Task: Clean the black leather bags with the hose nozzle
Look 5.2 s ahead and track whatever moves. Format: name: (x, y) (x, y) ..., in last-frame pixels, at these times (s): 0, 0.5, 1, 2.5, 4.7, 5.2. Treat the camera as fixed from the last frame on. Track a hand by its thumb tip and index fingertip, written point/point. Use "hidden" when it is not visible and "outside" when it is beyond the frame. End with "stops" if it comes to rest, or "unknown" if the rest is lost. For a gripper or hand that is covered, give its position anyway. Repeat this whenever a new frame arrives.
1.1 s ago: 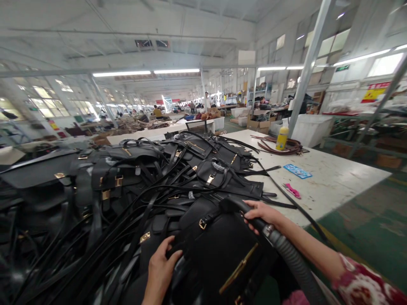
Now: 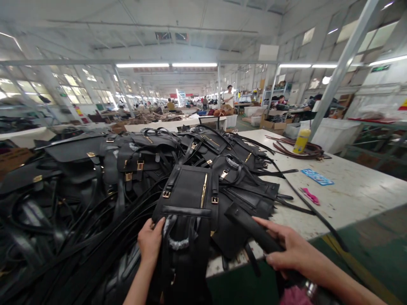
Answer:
black hose nozzle: (258, 233) (238, 237) (228, 227) (173, 218) (223, 176) (292, 227)
black leather bag with gold buckles: (188, 216) (189, 218) (186, 219) (190, 204) hidden (198, 212)
right hand: (270, 259)/(254, 219) (250, 264)/(233, 225) (237, 250)/(223, 217) (181, 237)/(178, 204) (219, 184)/(221, 167) (299, 248)/(294, 217)

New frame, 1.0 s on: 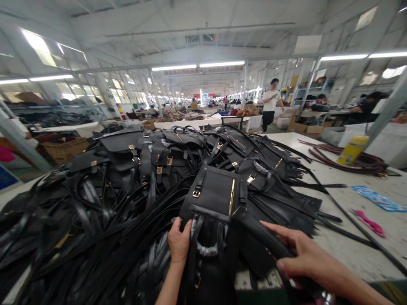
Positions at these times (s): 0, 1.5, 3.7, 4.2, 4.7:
black hose nozzle: (266, 239) (205, 217) (257, 180) (354, 258) (315, 286)
black leather bag with gold buckles: (212, 219) (216, 204) hidden (226, 214) (224, 214)
right hand: (280, 269)/(257, 225) (213, 239)/(208, 202) (252, 188)/(253, 169) (369, 290)/(354, 245) outside/(310, 268)

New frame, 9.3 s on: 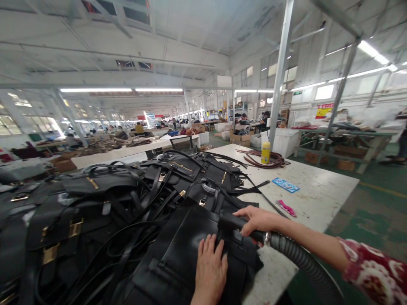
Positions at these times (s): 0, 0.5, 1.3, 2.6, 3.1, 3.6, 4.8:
black hose nozzle: (240, 225) (237, 219) (211, 216) (200, 243) (162, 296) outside outside
black leather bag with gold buckles: (184, 263) (182, 265) (194, 256) (191, 293) (200, 277) (199, 283) (199, 293)
left hand: (224, 254)/(224, 241) (226, 256)/(226, 242) (186, 203)/(185, 210) outside/(143, 302) outside/(146, 298) outside/(151, 304) outside
right hand: (245, 235)/(231, 219) (240, 227)/(231, 221) (218, 234)/(212, 209) (201, 266)/(194, 228) outside/(164, 272) outside/(171, 277) outside

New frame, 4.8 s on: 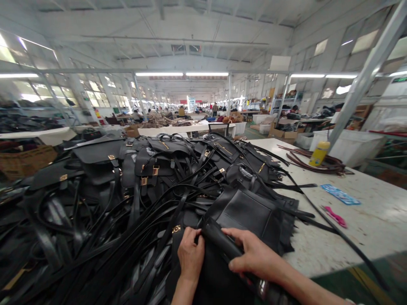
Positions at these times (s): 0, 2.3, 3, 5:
black hose nozzle: (224, 243) (300, 233) (330, 259) (294, 254)
black leather bag with gold buckles: (232, 237) (196, 153) stops
left hand: (201, 236)/(204, 235) (217, 174)/(217, 166) (208, 217)/(205, 206) unknown
right hand: (234, 269)/(221, 231) (310, 256)/(304, 233) outside/(328, 254) (322, 292)/(286, 242)

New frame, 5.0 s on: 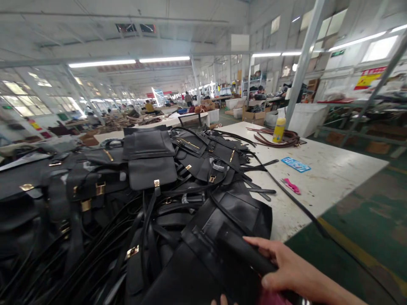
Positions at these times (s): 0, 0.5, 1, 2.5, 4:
black hose nozzle: (247, 252) (204, 235) (196, 247) (252, 249) (238, 276)
black leather bag with gold buckles: hidden (216, 255) (213, 260) hidden (215, 273)
right hand: (268, 289)/(241, 240) (211, 255)/(200, 226) (208, 270)/(193, 237) (266, 286)/(256, 239) outside/(238, 264)

